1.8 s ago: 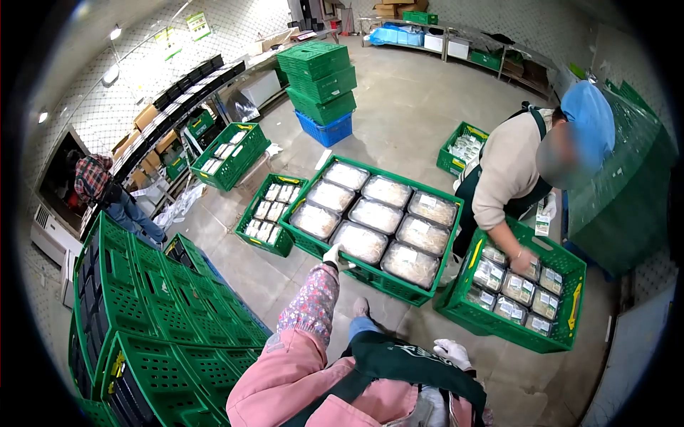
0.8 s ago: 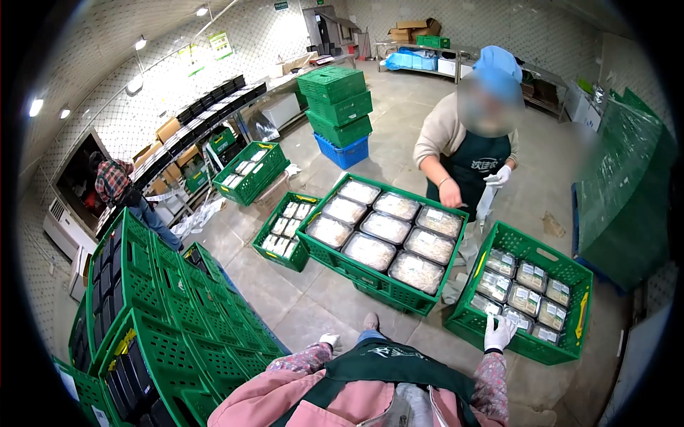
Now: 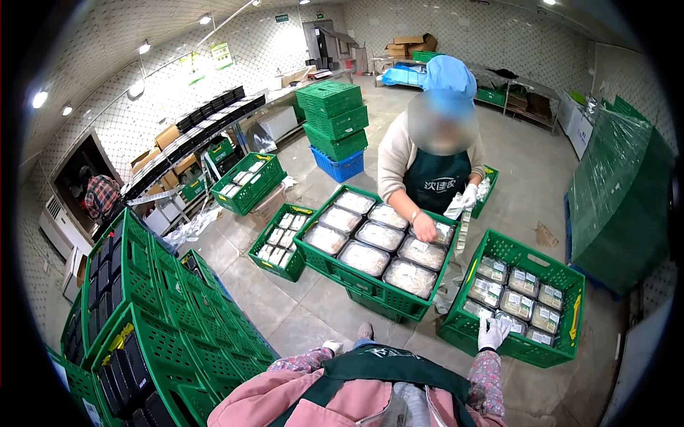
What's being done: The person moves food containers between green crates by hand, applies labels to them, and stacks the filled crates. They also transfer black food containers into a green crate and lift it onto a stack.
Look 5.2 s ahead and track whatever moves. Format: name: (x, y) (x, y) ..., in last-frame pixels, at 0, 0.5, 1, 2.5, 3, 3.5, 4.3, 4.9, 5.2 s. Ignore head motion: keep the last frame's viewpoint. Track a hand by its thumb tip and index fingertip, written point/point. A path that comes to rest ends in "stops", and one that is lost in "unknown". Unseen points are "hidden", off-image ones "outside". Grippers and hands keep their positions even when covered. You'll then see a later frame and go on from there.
clear-lidded black food container: (410, 278) (410, 278) (410, 278) (406, 236) (492, 244) (549, 297) (553, 303) stops
clear-lidded black food container: (422, 253) (422, 253) (422, 253) (419, 202) (501, 214) (550, 271) (557, 285) stops
clear-lidded black food container: (438, 232) (438, 232) (438, 232) (429, 223) (525, 228) (577, 329) (549, 328) stops
clear-lidded black food container: (363, 258) (363, 258) (363, 258) (363, 258) (363, 258) (363, 258) (363, 258) (363, 258) (379, 269)
left hand: (343, 346)/(342, 347) (344, 349)/(341, 351) (345, 339)/(341, 341) (391, 213)/(380, 217) (468, 215)/(460, 222) (532, 277)/(529, 276) (456, 294)/(458, 295) (345, 293)/(347, 292) (348, 251)/(351, 249)
right hand: (483, 320)/(489, 322) (483, 320)/(489, 322) (482, 318)/(491, 317) (438, 234)/(430, 238) (530, 243)/(531, 243) (588, 344)/(586, 344) (537, 271)/(535, 270) (396, 245)/(405, 261) (408, 250)/(409, 257)

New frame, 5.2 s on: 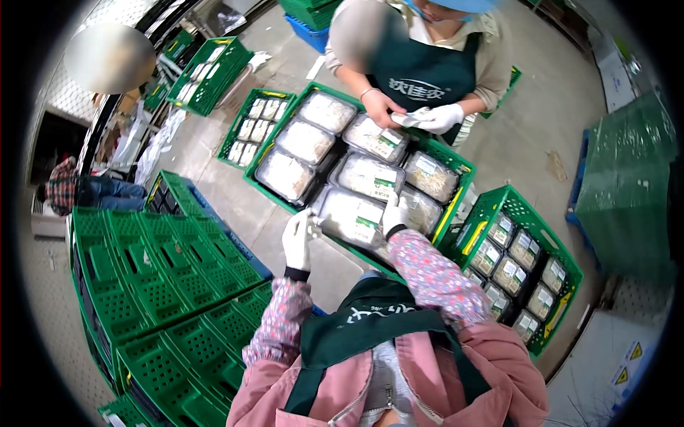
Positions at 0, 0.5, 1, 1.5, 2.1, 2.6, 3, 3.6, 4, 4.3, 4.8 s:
clear-lidded black food container: (353, 217) (504, 278) (515, 266) (515, 266) hidden hidden hidden hidden hidden hidden hidden
clear-lidded black food container: (369, 177) (532, 243) stops
clear-lidded black food container: (376, 139) (369, 129) (466, 265) (485, 288) stops
clear-lidded black food container: (284, 176) (284, 176) (284, 176) (284, 176) (284, 176) (284, 176) (284, 176) (290, 165) (348, 219) (504, 306) (473, 278)
clear-lidded black food container: (305, 142) (305, 142) (305, 142) (305, 142) (305, 142) (305, 142) (330, 157) (474, 270) (493, 247) (494, 253) (494, 253)
clear-lidded black food container: (327, 112) (327, 112) (327, 112) (327, 112) (327, 112) (327, 112) (340, 121) (500, 224) (512, 221) stops
left hand: (305, 218)/(311, 211) (360, 140)/(360, 140) (474, 286)/(472, 278) (479, 311)/(479, 314) (304, 289)/(315, 282) (260, 294)/(272, 290) (247, 235)/(249, 229) (284, 144)/(289, 143) (305, 208)/(327, 197) (494, 286)/(504, 279) (469, 261)/(474, 257)
right hand: (393, 193)/(394, 197) (542, 264)/(537, 267) (550, 275)/(550, 271) (551, 294)/(548, 291) (359, 194)/(360, 194) (362, 134)/(369, 144) (376, 136)/(380, 146) (513, 254)/(511, 253) (520, 233)/(517, 235) (530, 270)/(527, 265) (529, 304)/(526, 301)

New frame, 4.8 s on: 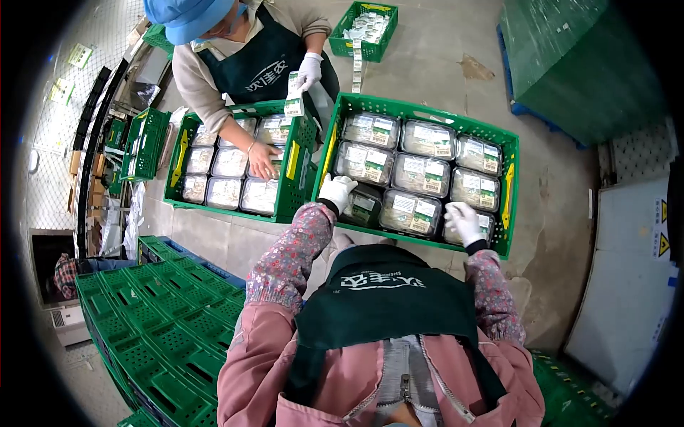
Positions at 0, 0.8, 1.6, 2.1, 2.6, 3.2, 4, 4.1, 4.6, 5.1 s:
clear-lidded black food container: (260, 196) (260, 196) (286, 211) (242, 201) (197, 248) (426, 149) (482, 185) stops
clear-lidded black food container: (266, 170) (266, 170) (266, 170) (245, 167) (186, 207) (432, 118) (490, 131) (490, 152) stops
clear-lidded black food container: (275, 130) (275, 130) (275, 130) (275, 130) (282, 144) (508, 194) (496, 200) (476, 210) hidden hidden
left hand: (348, 191)/(355, 186) (342, 234)/(344, 222) (266, 190)/(265, 192) (236, 172)/(232, 183) (173, 228)/(166, 244) (405, 134)/(390, 126) (469, 132)/(458, 131) (460, 128)/(454, 133) (349, 188)/(360, 186) (202, 246)/(209, 238)
right hand: (448, 207)/(445, 206) (401, 219)/(399, 217) (388, 229)/(387, 228) (311, 175)/(308, 176) (287, 145)/(284, 153) (514, 218)/(516, 219) (489, 227)/(493, 228) (461, 230)/(472, 236) (408, 181)/(404, 176) (253, 176)/(271, 180)

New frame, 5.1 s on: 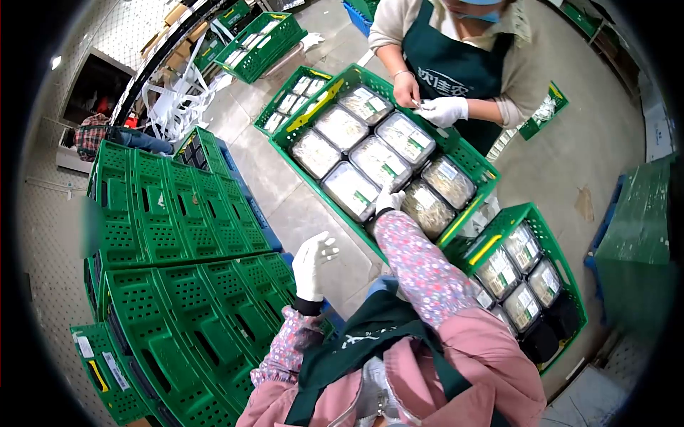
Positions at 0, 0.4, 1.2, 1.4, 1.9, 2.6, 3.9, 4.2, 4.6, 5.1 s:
clear-lidded black food container: (352, 191) (383, 207) (577, 295) (539, 297) (532, 309) stops
clear-lidded black food container: (381, 163) (408, 172) (580, 251) (564, 279) (556, 284) stops
clear-lidded black food container: (405, 138) (405, 138) (468, 229) (507, 317) (500, 333) stops
clear-lidded black food container: (316, 154) (316, 154) (316, 154) (316, 154) (316, 154) (316, 154) (384, 202) (516, 275) (510, 273) (506, 270)
clear-lidded black food container: (341, 128) (341, 128) (341, 128) (341, 128) (341, 128) (341, 128) (402, 155) (541, 231) (529, 254) (534, 250)
clear-lidded black food container: (366, 105) (366, 105) (366, 105) (366, 105) (366, 105) (366, 105) (367, 107) (337, 106) (484, 301) (479, 299)
left hand: (314, 243)/(323, 234) (350, 148)/(350, 145) (453, 244)/(450, 228) (489, 333)/(489, 332) (497, 358)/(494, 353) (338, 286)/(337, 282) (370, 117)/(367, 120) (341, 122)/(340, 123) (445, 305)/(450, 305) (457, 304)/(459, 304)
right hand: (392, 180)/(400, 192) (427, 191)/(422, 194) (581, 275)/(584, 278) (556, 300)/(556, 295) (564, 321)/(567, 316) (394, 221)/(390, 210) (450, 185)/(458, 199) (562, 267)/(564, 284) (546, 269)/(548, 270) (525, 278)/(526, 265)

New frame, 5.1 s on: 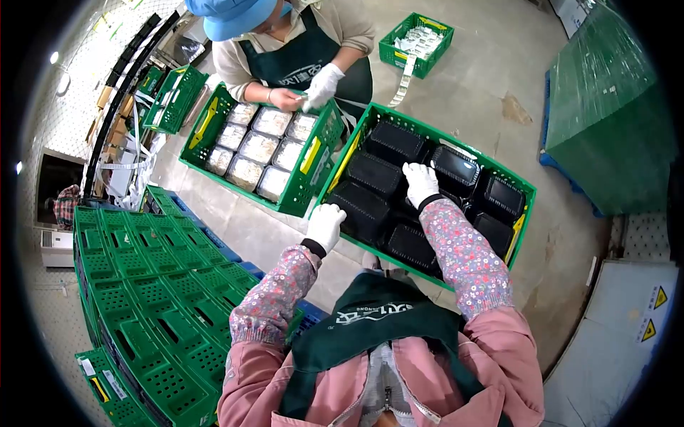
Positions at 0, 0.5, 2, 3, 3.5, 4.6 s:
green plastic crate with yellow handles: (425, 197) (429, 205) (538, 423) (338, 413) (284, 376) (269, 387)
left hand: (337, 222)/(341, 222) (342, 171)/(336, 162) outside outside (240, 394)/(244, 395) (246, 416)/(240, 416)
right hand: (413, 177)/(406, 165) (518, 239)/(524, 242) unknown

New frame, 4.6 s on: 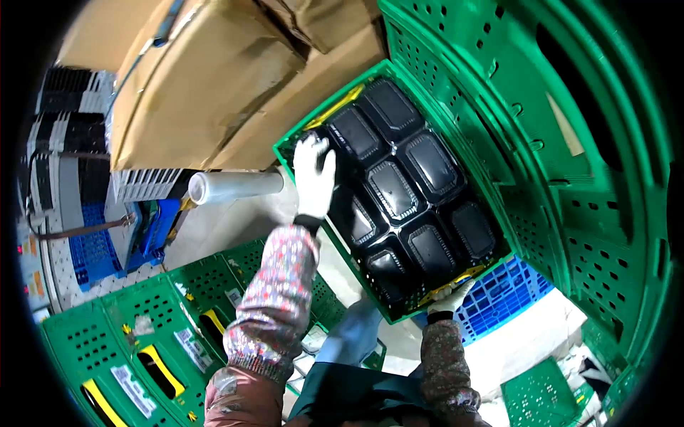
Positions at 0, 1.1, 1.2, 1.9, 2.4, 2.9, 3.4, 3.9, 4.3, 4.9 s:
green plastic crate with yellow handles: (393, 190) (429, 232) stops
green crate of food containers: (319, 378) (319, 378) (319, 378) (319, 378) (319, 378) (314, 367) (365, 404) (431, 404) (499, 388) (545, 321)
left hand: (332, 159)/(325, 146) (394, 395)/(396, 387) (397, 413)/(397, 408) outside (276, 377)/(277, 375) (279, 373)/(282, 373) (296, 389)/(299, 387) (381, 379)/(379, 374) (532, 342)/(530, 337) (587, 271)/(589, 262)
right hand: (475, 280)/(454, 289) (521, 336)/(520, 343) (542, 343)/(542, 349) (413, 381)/(416, 381) (363, 387)/(372, 385) (353, 339)/(362, 335) (439, 399)/(441, 395) (474, 418)/(468, 415) (485, 425)/(482, 419) (516, 382)/(513, 380)

